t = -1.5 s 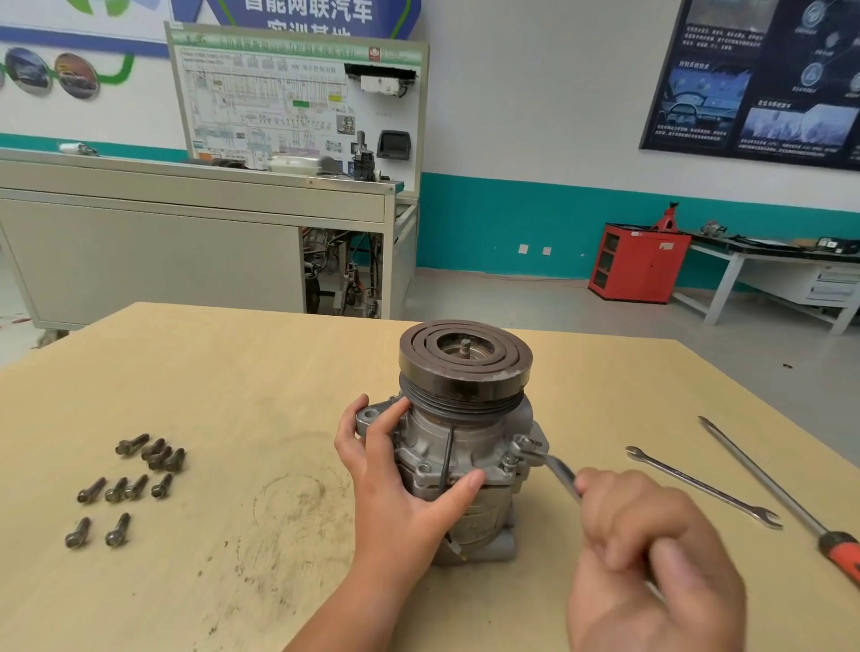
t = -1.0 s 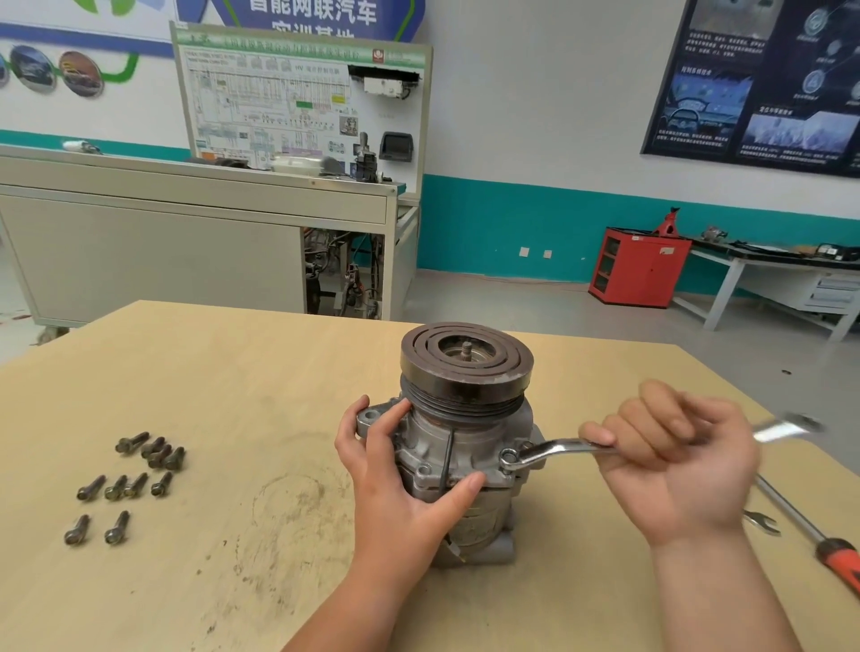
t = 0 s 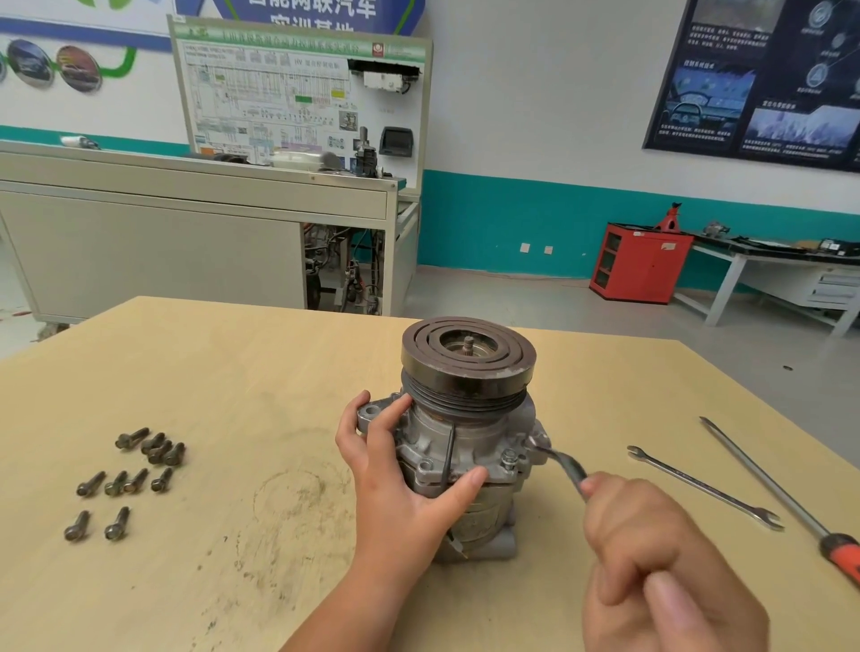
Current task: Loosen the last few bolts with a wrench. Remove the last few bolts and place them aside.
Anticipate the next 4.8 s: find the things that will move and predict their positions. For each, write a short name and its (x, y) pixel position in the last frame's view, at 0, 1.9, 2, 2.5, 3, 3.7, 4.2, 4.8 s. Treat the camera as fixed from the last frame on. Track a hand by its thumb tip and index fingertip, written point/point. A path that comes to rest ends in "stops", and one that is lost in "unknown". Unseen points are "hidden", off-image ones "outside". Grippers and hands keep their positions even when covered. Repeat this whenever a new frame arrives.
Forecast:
offset ring wrench: (625, 538) (608, 536) (608, 536) (608, 536) (608, 536) (608, 536) (666, 519) (683, 530)
short dark bolt: (509, 460) (509, 460) (509, 460) hidden hidden (162, 511) stops
left hand: (485, 483)/(425, 401) (624, 612)/(626, 516) unknown
right hand: (648, 521)/(604, 575) (564, 482)/(553, 463) unknown

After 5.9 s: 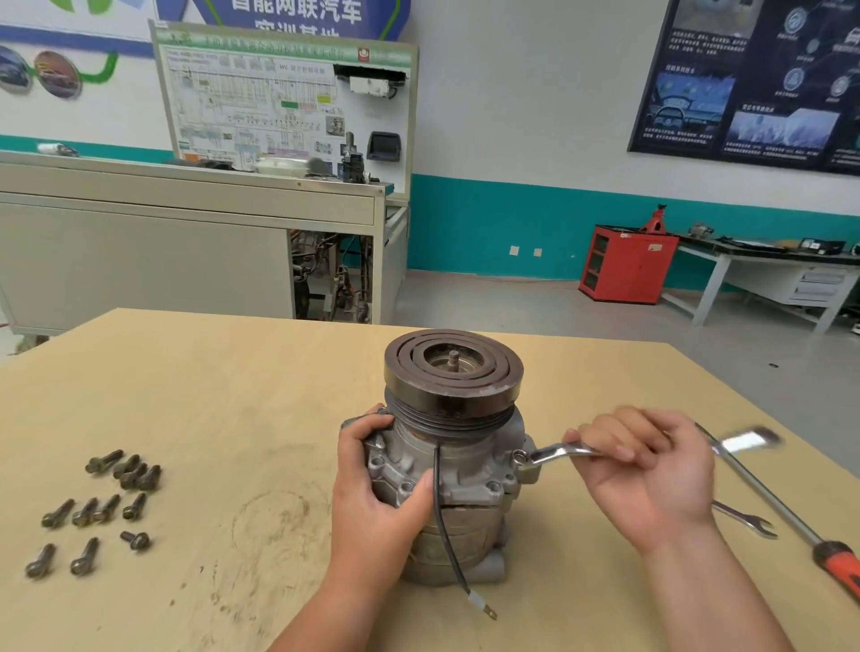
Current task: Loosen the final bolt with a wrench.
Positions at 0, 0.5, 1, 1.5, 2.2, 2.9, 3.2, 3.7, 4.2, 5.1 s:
offset ring wrench: (645, 445) (653, 479) (666, 533) (638, 565) (691, 445) (664, 500) (623, 417) (658, 544) (613, 418) (650, 537)
left hand: (434, 477)/(399, 418) (468, 510)/(394, 402) (468, 504)/(408, 410) (469, 507)/(408, 411) (464, 499)/(410, 411) stops

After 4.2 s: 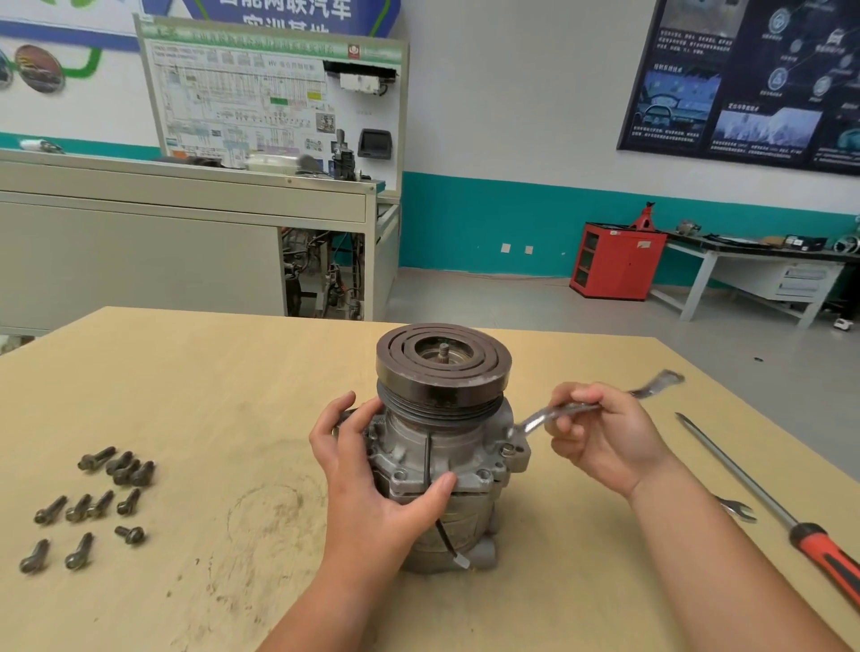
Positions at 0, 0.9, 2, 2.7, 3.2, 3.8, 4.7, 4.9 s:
offset ring wrench: (598, 406) (632, 517) (643, 514) (641, 522) (583, 410) (638, 525) (653, 506) (697, 502)
left hand: (452, 485)/(400, 403) (453, 485)/(400, 401) (453, 485)/(397, 403) (452, 482)/(400, 402) (453, 485)/(400, 402) (450, 485)/(397, 403) (453, 468)/(390, 390) (521, 462)/(542, 445)
right hand: (568, 394)/(560, 401) (556, 464)/(533, 470) (571, 461)/(537, 464) (578, 474)/(544, 472) (561, 406)/(554, 415) (567, 476)/(533, 476) (597, 461)/(573, 468) (661, 450)/(621, 462)

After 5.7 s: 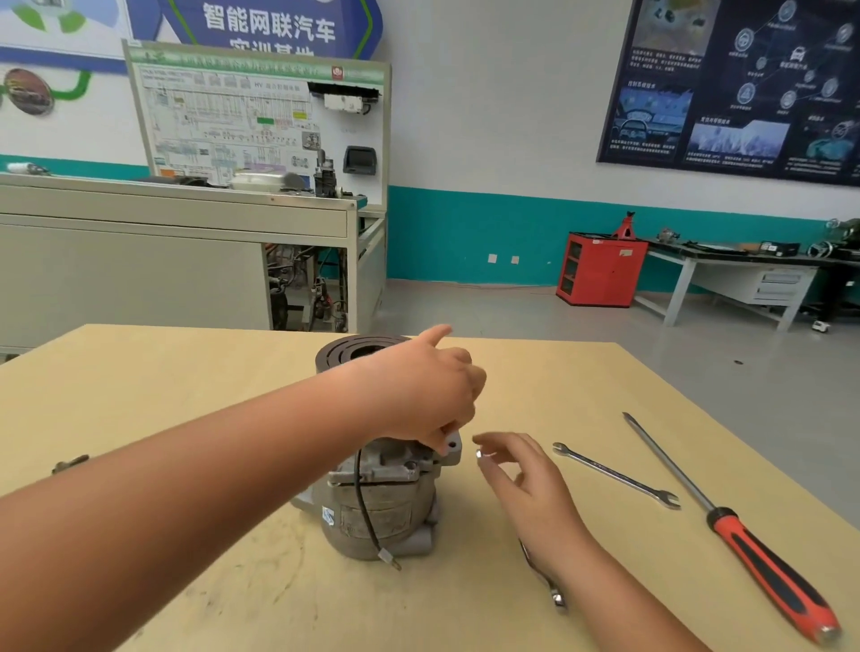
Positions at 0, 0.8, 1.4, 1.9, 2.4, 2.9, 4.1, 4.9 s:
left hand: (452, 438)/(455, 418) (265, 428)/(286, 406) (267, 429)/(293, 411) (262, 427)/(292, 411) (253, 427)/(286, 411) (252, 429)/(285, 412) (250, 428)/(286, 411) (243, 426)/(279, 409)
right hand: (476, 457)/(469, 439) (414, 431)/(420, 432) (440, 435)/(422, 427) (427, 441)/(427, 436) (419, 437)/(433, 433) (422, 436)/(430, 435) (436, 439)/(422, 435) (437, 442)/(411, 437)

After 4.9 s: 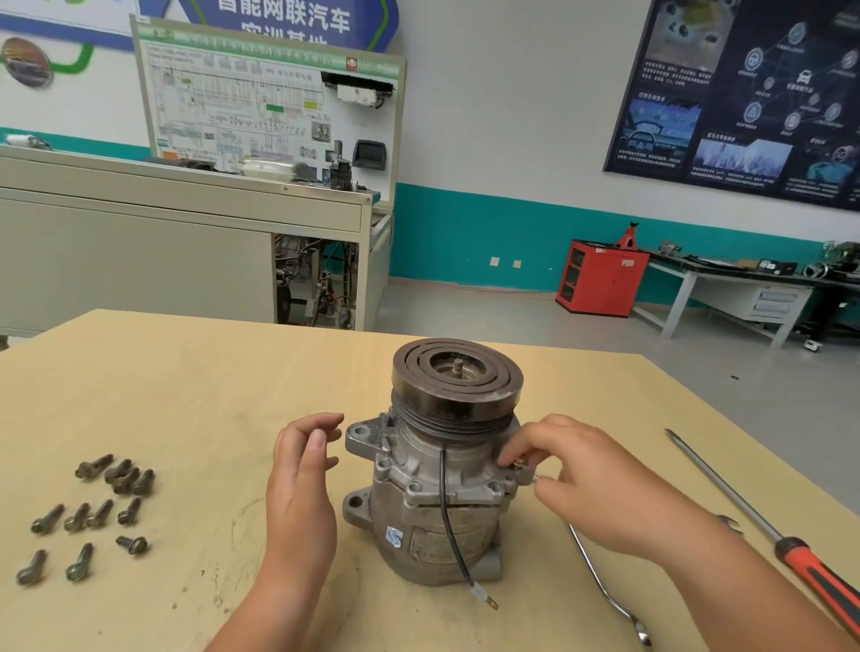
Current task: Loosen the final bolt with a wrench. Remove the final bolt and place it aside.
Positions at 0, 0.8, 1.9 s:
short dark bolt: (519, 462) (519, 461) (170, 535)
left hand: (314, 436)/(344, 417) (311, 432)/(340, 417) outside
right hand: (518, 461)/(492, 454) (512, 463)/(502, 444) (167, 541)/(149, 533)

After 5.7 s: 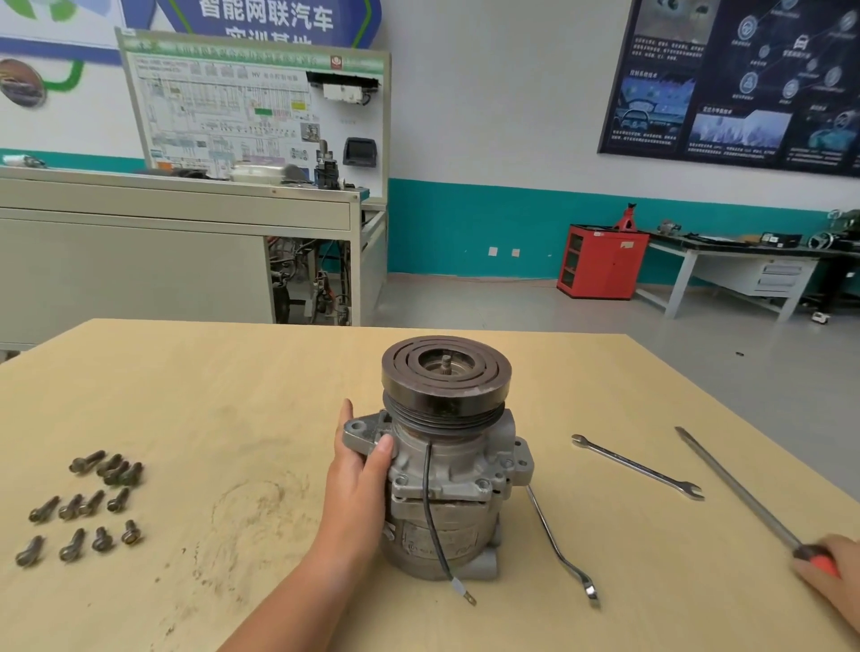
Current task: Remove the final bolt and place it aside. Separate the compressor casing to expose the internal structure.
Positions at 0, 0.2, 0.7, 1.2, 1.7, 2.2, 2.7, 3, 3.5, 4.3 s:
metal compressor with pulley: hidden (442, 461) (440, 457) (445, 452) (433, 445) (421, 440) hidden hidden hidden hidden

